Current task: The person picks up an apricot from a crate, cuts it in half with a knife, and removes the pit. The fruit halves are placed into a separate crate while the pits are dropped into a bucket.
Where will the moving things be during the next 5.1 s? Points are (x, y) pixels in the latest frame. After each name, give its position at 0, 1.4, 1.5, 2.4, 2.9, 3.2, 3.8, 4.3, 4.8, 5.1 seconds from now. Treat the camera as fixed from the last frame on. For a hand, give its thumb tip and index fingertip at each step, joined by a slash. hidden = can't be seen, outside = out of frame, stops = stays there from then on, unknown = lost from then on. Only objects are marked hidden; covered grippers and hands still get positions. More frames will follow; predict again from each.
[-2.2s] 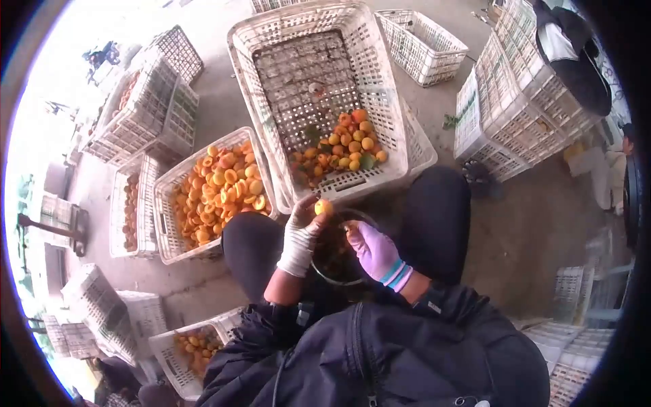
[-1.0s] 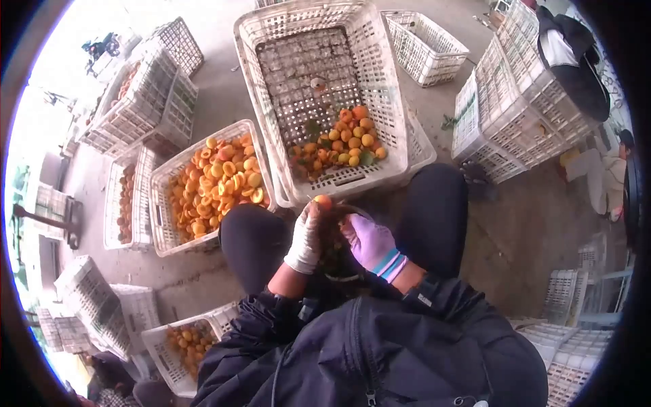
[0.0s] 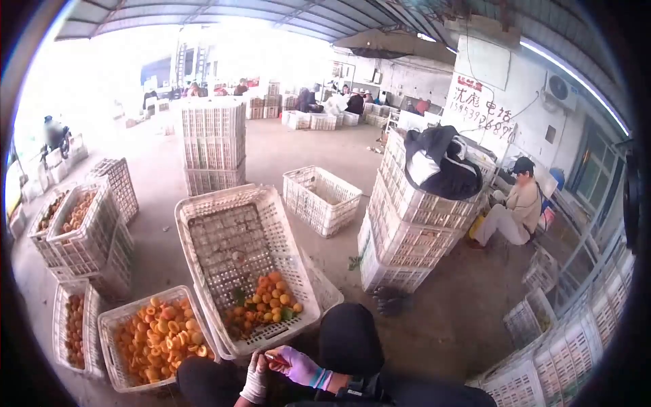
small knife with red handle: (273, 358) (287, 361) (287, 363) hidden hidden (382, 261) (383, 268) (324, 298) (281, 359) (279, 365)
small orange apricot: (260, 357) (280, 364) (278, 365) hidden hidden hidden hidden hidden hidden hidden
large orange apricot: (275, 277) (275, 277) (275, 277) (275, 277) (275, 277) (275, 277) (275, 277) (265, 312) (257, 356) (258, 356)
left hand: (266, 352)/(270, 349) (276, 357)/(289, 357) (284, 354)/(294, 350) (260, 322)/(255, 317) (264, 290)/(261, 284) (267, 276)/(265, 268) (277, 278)/(271, 267) (263, 306)/(261, 299) (253, 357)/(264, 345) (258, 356)/(254, 342)
right hand: (276, 359)/(269, 350) (285, 363)/(282, 352) (283, 363)/(281, 351) (305, 319)/(294, 310) (357, 276)/(352, 271) (378, 261)/(380, 263) (382, 272)/(379, 275) (328, 306)/(320, 307) (289, 363)/(288, 363) (286, 370)/(286, 364)

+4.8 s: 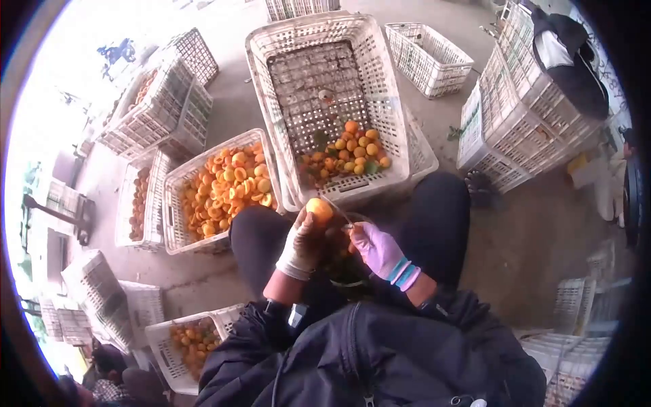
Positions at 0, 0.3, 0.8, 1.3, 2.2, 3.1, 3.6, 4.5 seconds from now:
small knife with red handle: (347, 221) (342, 229) (339, 227) (336, 226) (335, 235) (365, 189) (374, 187) (392, 180)
large orange apricot: (318, 212) (320, 212) (324, 215) (322, 213) (307, 213) (343, 220) (347, 218) (332, 223)
left hand: (312, 212)/(330, 198) (319, 211)/(321, 193) (335, 221)/(322, 193) (314, 209)/(329, 200) (289, 207)/(318, 204) (326, 216)/(341, 206) stops
right hand: (355, 229)/(354, 228) (348, 236)/(351, 229) (343, 232)/(349, 226) (341, 230)/(346, 224) (347, 242)/(352, 237) (362, 204)/(355, 197) (380, 195)/(364, 194) (400, 189)/(375, 180)

